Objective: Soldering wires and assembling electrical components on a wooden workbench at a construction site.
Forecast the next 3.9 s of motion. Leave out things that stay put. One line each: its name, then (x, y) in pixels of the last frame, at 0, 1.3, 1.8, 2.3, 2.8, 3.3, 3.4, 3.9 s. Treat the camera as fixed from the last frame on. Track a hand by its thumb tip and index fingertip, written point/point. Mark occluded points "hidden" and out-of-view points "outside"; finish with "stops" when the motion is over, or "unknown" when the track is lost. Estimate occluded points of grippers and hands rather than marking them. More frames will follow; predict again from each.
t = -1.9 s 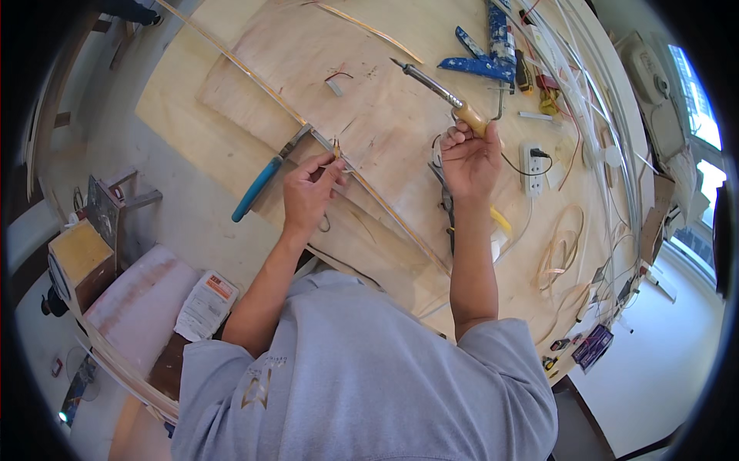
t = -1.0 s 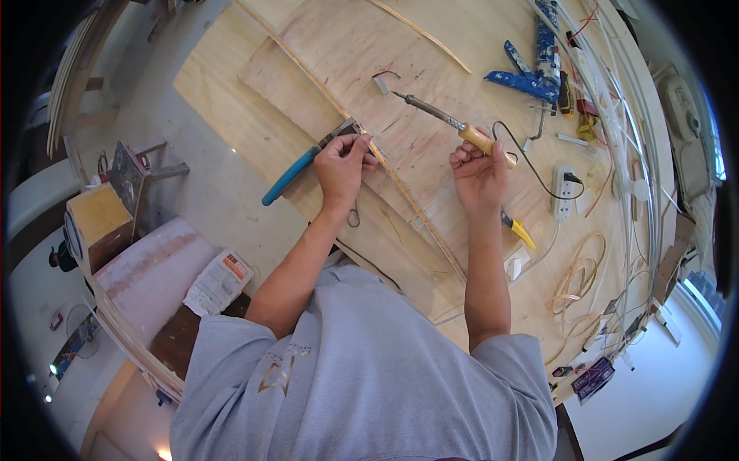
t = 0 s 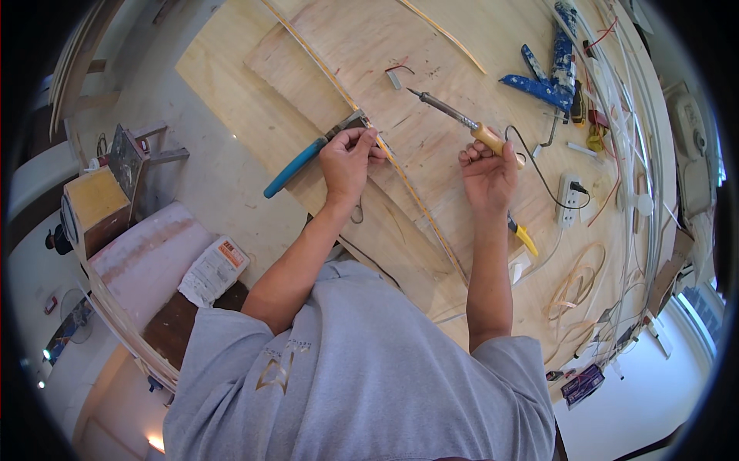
wooden-handled soldering iron: (469, 123) (473, 131) (603, 163) (610, 174) (568, 133) (553, 125) stops
small LED piece with wire leads: (372, 128) (367, 131) (376, 157) (375, 151) (378, 155) (400, 152) stops
left hand: (373, 125)/(374, 131) (363, 132)/(365, 127) (369, 144)/(370, 138) (370, 144)/(373, 145) (372, 147)/(373, 147) (396, 154)/(392, 148) (398, 155)/(395, 147) (401, 155)/(399, 148)
right hand: (513, 142)/(490, 128) (510, 146)/(488, 130) (608, 184)/(598, 169) (594, 154)/(594, 156) (544, 118)/(556, 113) (452, 171)/(451, 159) (439, 155)/(434, 144) (415, 147)/(414, 144)

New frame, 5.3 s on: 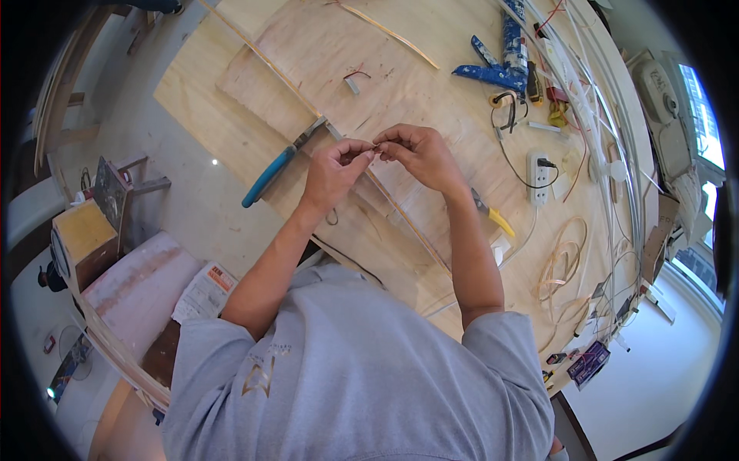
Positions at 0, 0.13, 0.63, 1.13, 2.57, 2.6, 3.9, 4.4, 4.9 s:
long aluminum channel: (369, 174) (369, 174) (369, 174) (369, 174) (369, 174) (369, 174) (332, 134) (330, 129) (330, 128)
small LED piece with wire leads: (376, 148) (375, 149) (381, 148) (377, 153) (365, 135) (365, 136) (344, 139) (337, 131) (336, 127)
left hand: (369, 151)/(372, 145) (369, 152)/(372, 147) (376, 150)/(375, 147) (372, 153)/(372, 150) (353, 141)/(351, 138) (352, 141)/(351, 138) (297, 148)/(282, 138) (293, 159)/(277, 160) (294, 159)/(278, 158)
right hand: (385, 141)/(379, 139) (386, 143)/(380, 141) (389, 143)/(388, 140) (382, 151)/(383, 148) (368, 144)/(364, 135) (367, 144)/(364, 137) (344, 144)/(343, 145) (340, 136)/(341, 136) (339, 133)/(343, 122)

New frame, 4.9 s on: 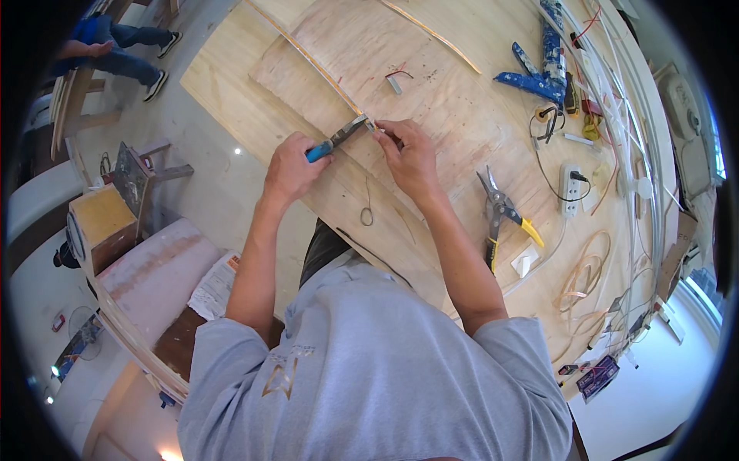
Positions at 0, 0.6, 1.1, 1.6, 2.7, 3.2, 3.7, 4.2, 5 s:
long yellow LED strip: (306, 55) (319, 67) (322, 71) (325, 73) (330, 75) stops

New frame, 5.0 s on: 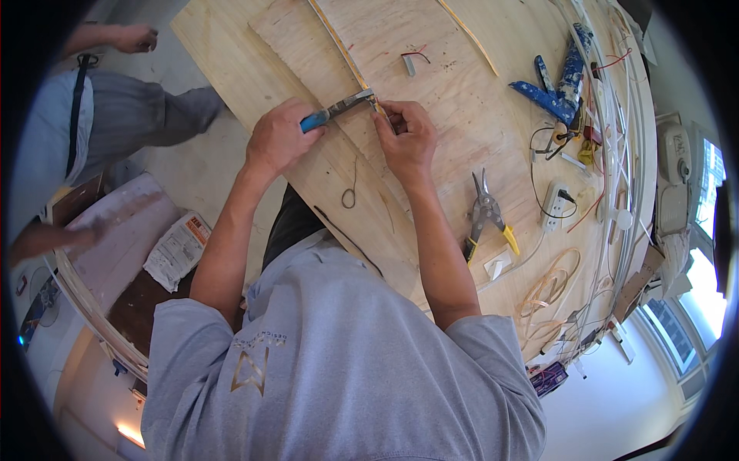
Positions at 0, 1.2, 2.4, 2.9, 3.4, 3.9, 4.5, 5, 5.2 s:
yellow and black tin snips: (486, 209) (486, 209) (486, 209) (476, 218) (441, 244) (363, 227) (360, 223) stops
long aluminum channel: (374, 101) (463, 153) (477, 225) stops
long yellow LED strip: (337, 40) (302, 0) outside stops
small LED piece with wire leads: (376, 106) (386, 124) (411, 145) (418, 157) (414, 161) (415, 169) stops
left hand: (321, 126)/(306, 120) (379, 119)/(384, 115) (407, 144)/(404, 144) (416, 153)/(417, 155) (414, 157)/(415, 158) (415, 165)/(412, 166) stops
right hand: (376, 114)/(382, 104) (401, 154)/(408, 138) (417, 153)/(421, 148) (458, 252)/(512, 223) (414, 288)/(420, 258) (336, 263)/(358, 232) (330, 253)/(359, 229) stops

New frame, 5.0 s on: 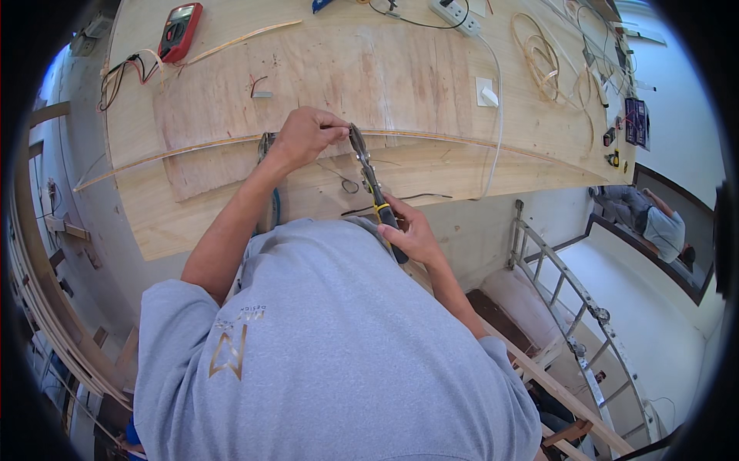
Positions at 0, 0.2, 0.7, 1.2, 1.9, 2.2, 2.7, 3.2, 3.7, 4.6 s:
yellow and black tin snips: (374, 188) (374, 187) (401, 181) (378, 183) (370, 187) (370, 188) (370, 188) (370, 191) (401, 138) (393, 49)
long aluminum channel: (369, 133) (369, 133) (369, 133) (369, 133) (369, 133) (369, 133) (369, 133) (369, 133) (369, 133) (296, 137)
small LED piece with wire leads: (350, 128) (349, 128) (346, 125) (349, 131) (348, 133) (347, 132) (350, 133) (348, 135) (339, 126) (287, 129)
left hand: (345, 128)/(346, 126) (345, 128)/(346, 126) (341, 127)/(341, 121) (344, 132)/(343, 132) (344, 134)/(344, 133) (343, 134)/(343, 132) (345, 134)/(344, 133) (344, 135)/(343, 135) (337, 127)/(337, 122) (283, 121)/(286, 131)
right hand: (380, 225)/(381, 191) (381, 225)/(383, 194) (396, 224)/(400, 193) (389, 231)/(394, 193) (383, 235)/(382, 195) (382, 234)/(381, 194) (382, 235)/(383, 195) (382, 236)/(382, 196) (408, 184)/(418, 147) (315, 134)/(313, 123)

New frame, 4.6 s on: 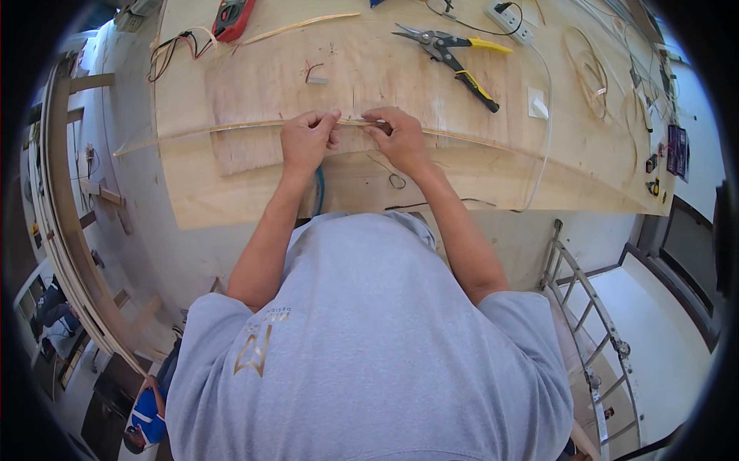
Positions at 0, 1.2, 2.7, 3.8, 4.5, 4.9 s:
blue-handled pliers: (319, 180) (313, 165) (314, 177) (209, 194) stops
long aluminum channel: (353, 122) (318, 122) (325, 119) (295, 104) (281, 103) (249, 121)
long yellow LED strip: (214, 129) (215, 129) (231, 150) (151, 56) stops
small LED piece with wire leads: (339, 118) (342, 123) (359, 114) hidden hidden hidden
left hand: (337, 110)/(339, 120) (314, 137)/(301, 126) (326, 198)/(298, 166) (259, 108)/(263, 100) (248, 108)/(252, 97) (259, 122)/(263, 110)
right hand: (367, 126)/(366, 115) (349, 128)/(347, 118) (361, 134)/(351, 118) (366, 119)/(362, 109) (408, 75)/(412, 56) (270, 66)/(270, 59)

